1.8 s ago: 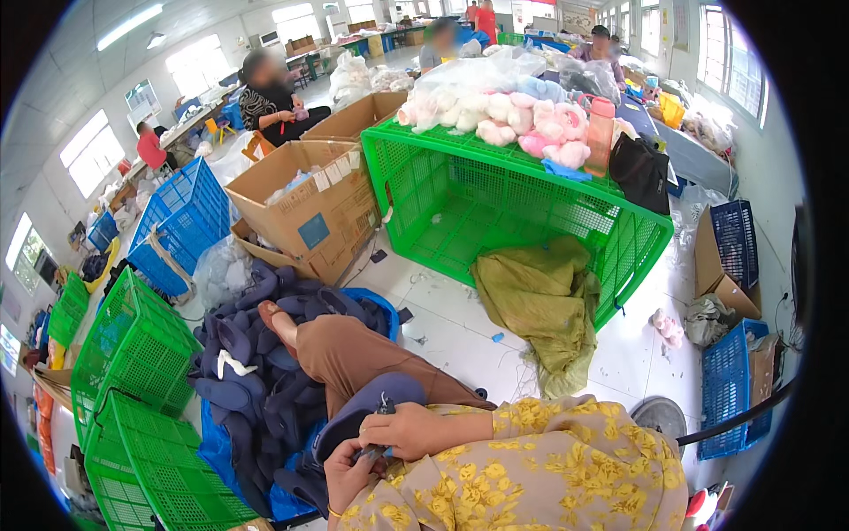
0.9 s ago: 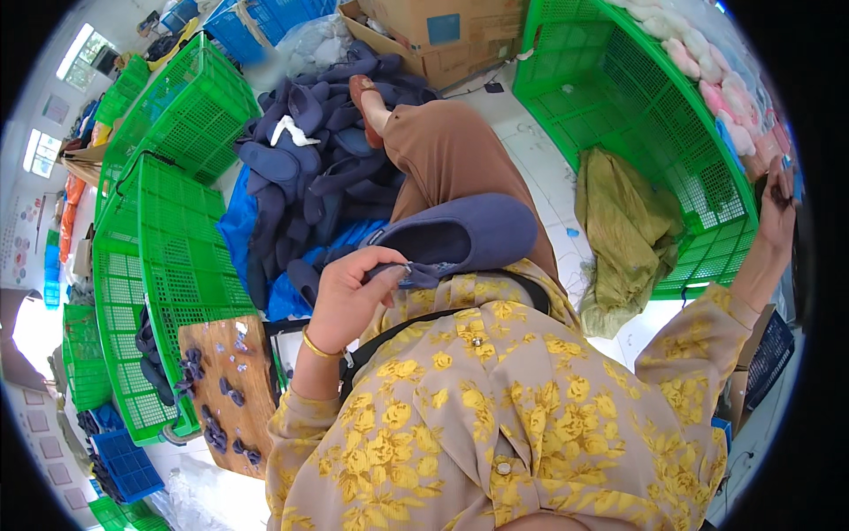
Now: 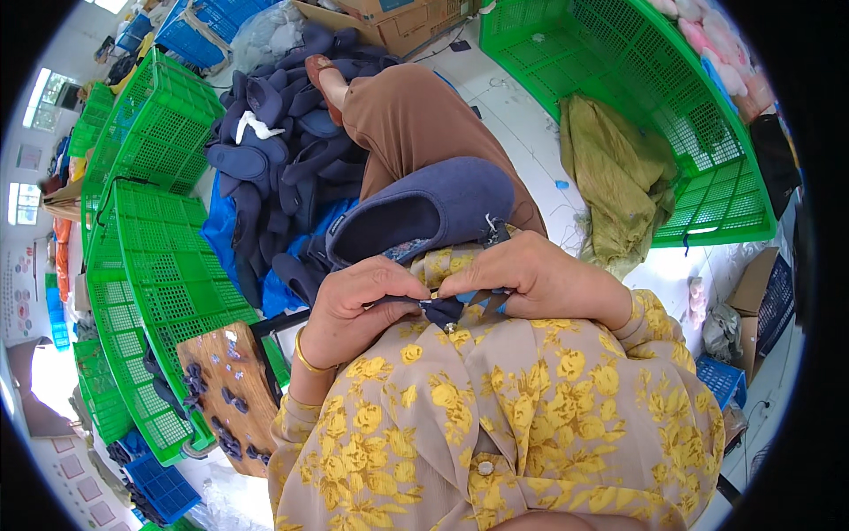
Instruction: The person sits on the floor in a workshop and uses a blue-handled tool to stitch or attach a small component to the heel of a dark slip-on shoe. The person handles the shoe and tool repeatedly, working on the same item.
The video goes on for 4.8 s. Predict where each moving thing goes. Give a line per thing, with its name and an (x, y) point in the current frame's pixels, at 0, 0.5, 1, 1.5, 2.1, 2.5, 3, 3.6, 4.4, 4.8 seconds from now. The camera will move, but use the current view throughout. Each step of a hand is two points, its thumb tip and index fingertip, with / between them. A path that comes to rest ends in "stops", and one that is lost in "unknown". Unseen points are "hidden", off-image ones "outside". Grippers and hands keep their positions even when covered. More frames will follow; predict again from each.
small navy fabric bow: (430, 307) (434, 308) (436, 309) (435, 307) (438, 304) (438, 303) (439, 299) (432, 293) (401, 272) (402, 270)
black thread snips: (491, 295) (487, 297) (484, 297) (478, 297) (481, 296) (484, 294) (478, 290) (480, 282) (444, 277) (440, 279)
left hand: (414, 309)/(424, 294) (421, 308)/(428, 295) (424, 309)/(432, 298) (421, 303)/(432, 293) (429, 302)/(436, 293) (430, 302)/(436, 290) (431, 296)/(438, 287) (422, 292)/(425, 281) (412, 271)/(414, 263) (414, 269)/(417, 262)
right hand: (500, 301)/(445, 292) (505, 299)/(440, 293) (504, 300)/(442, 294) (487, 300)/(446, 294) (494, 302)/(444, 298) (498, 304)/(443, 296) (485, 304)/(450, 294) (487, 287)/(450, 278) (450, 267)/(427, 260) (454, 257)/(423, 250)

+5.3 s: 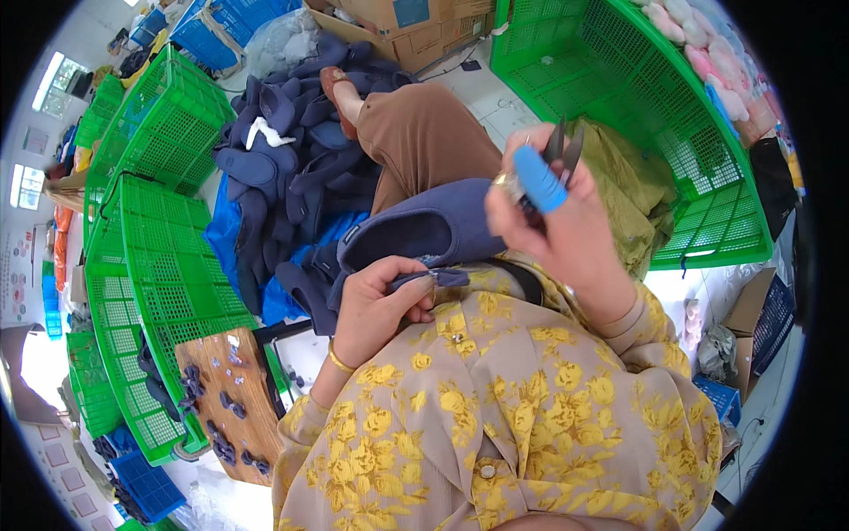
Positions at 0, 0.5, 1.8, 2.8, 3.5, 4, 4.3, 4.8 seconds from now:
navy slip-on shoe: (427, 228) (427, 228) (447, 213) (413, 199) (419, 191) stops
small navy fabric bow: (432, 279) (402, 275) (490, 225) (444, 204) (441, 208) (432, 216) stops
black thread snips: (557, 162) hidden (544, 222) (482, 204) (469, 209) (486, 226) (482, 232) (470, 229)
left hand: (426, 279)/(431, 275) (391, 282)/(396, 277) (456, 244)/(451, 237) (422, 213)/(430, 211) (439, 198)/(433, 211) (430, 215)/(433, 209) stops

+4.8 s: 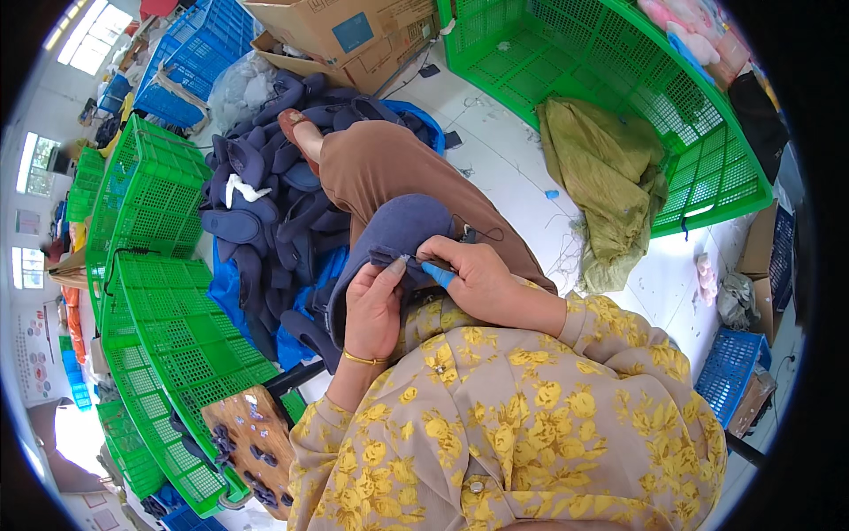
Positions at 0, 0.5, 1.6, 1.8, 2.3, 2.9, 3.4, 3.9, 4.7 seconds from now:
navy slip-on shoe: (386, 240) (387, 242) (384, 261) (385, 256) (389, 254) (380, 260) (377, 258) (377, 267) (374, 272)
small navy fabric bow: (399, 262) (403, 264) (413, 267) (411, 268) (409, 269) (416, 263) (425, 260) (436, 269) (423, 280)
black thread snips: (443, 263) (443, 261) hidden (708, 137) (450, 279) (433, 279) (431, 265) (428, 269) (424, 276)
left hand: (396, 266)/(401, 249) (400, 267)/(406, 249) (409, 266)/(417, 256) (407, 270)/(417, 254) (407, 274)/(412, 253) (415, 279)/(410, 277) (420, 276)/(417, 275) (420, 279)/(431, 279) (419, 278)/(428, 279)

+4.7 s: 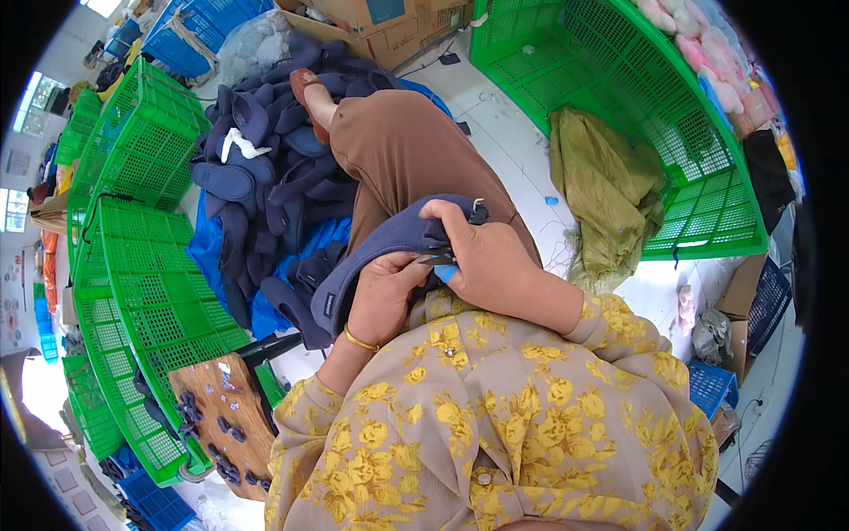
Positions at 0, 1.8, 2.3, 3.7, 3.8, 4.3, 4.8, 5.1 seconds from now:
navy slip-on shoe: (382, 246) (389, 194) (424, 197) (432, 192) stops
small navy fabric bow: (432, 262) hidden (410, 269) (416, 275) (416, 275) (422, 275) stops
black thread snips: (435, 258) (773, 147) (462, 245) (456, 271) (456, 271) (465, 276) (457, 279) (452, 275)
left hand: (429, 259)/(437, 261) (404, 283)/(398, 268) (405, 283)/(392, 259) (408, 281)/(403, 269) (409, 281)/(404, 268) (414, 283)/(410, 269) stops
right hand: (446, 262)/(435, 214) (775, 141)/(762, 121) (452, 245)/(435, 235) (476, 268)/(435, 261) (472, 268)/(434, 261) (474, 274)/(438, 264) (467, 277)/(431, 265) (464, 275)/(442, 260)

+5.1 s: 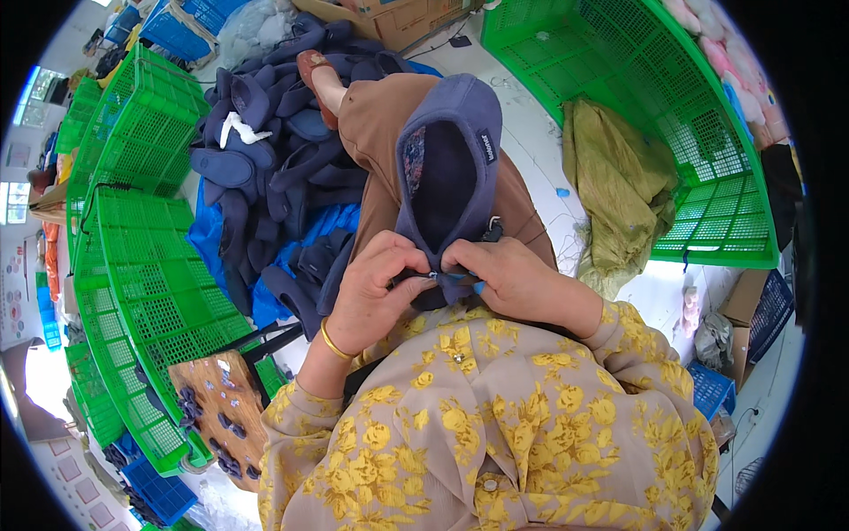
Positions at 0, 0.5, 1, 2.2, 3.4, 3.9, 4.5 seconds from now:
navy slip-on shoe: (446, 186) (432, 166) (437, 176) (448, 181) (459, 182) stops
small navy fabric bow: (434, 277) hidden hidden (444, 257) (444, 263) stops
black thread snips: (463, 279) hidden hidden (523, 241) (496, 262) (486, 255) (476, 266)
left hand: (426, 285)/(424, 270) (414, 274)/(412, 263) (411, 261)/(398, 248) (433, 270)/(424, 254) (436, 273)/(430, 261) stops
right hand: (475, 278)/(453, 263) (451, 283)/(429, 266) (433, 273)/(422, 264) (493, 252)/(486, 247) (478, 269)/(471, 260) (473, 261)/(462, 251) (484, 261)/(458, 251)

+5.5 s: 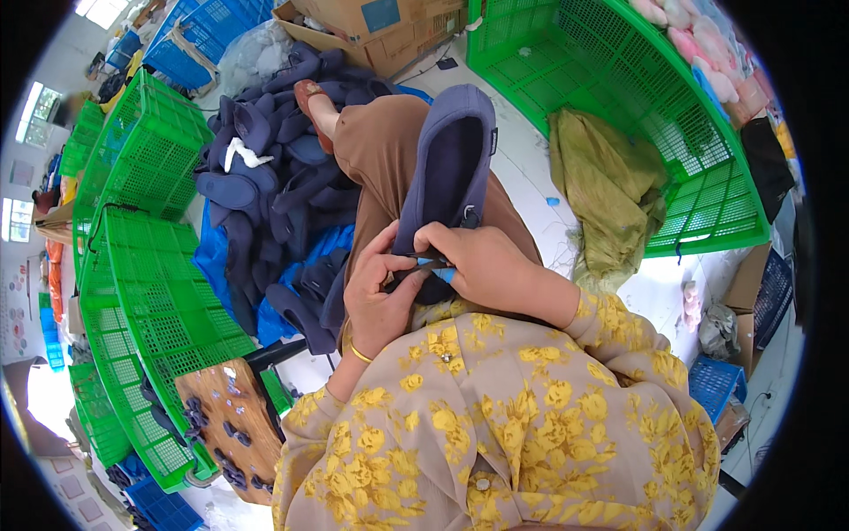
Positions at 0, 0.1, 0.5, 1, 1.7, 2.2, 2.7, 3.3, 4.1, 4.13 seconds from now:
small navy fabric bow: (419, 265) (417, 267) (433, 260) (430, 260) (431, 258) (419, 249) (417, 251) (420, 266) (449, 262) (448, 264)
black thread snips: (435, 262) (433, 259) (492, 190) (495, 257) (465, 242) (444, 233) (441, 241) (477, 219) (488, 210) (488, 212)
left hand: (421, 273)/(412, 264) (421, 273)/(413, 263) (429, 271)/(419, 258) (422, 270)/(417, 257) (420, 268)/(426, 255) (406, 258)/(407, 248) (411, 251)/(407, 246) (391, 245)/(390, 241) (644, 498)/(659, 515) (646, 500)/(661, 515)
right hand: (444, 263)/(428, 243) (447, 261)/(431, 248) (454, 206)/(450, 200) (479, 266)/(469, 247) (445, 212)/(438, 204) (453, 243)/(441, 232) (453, 245)/(429, 235) (465, 242)/(456, 228) (473, 216)/(470, 212) (472, 217)/(469, 214)

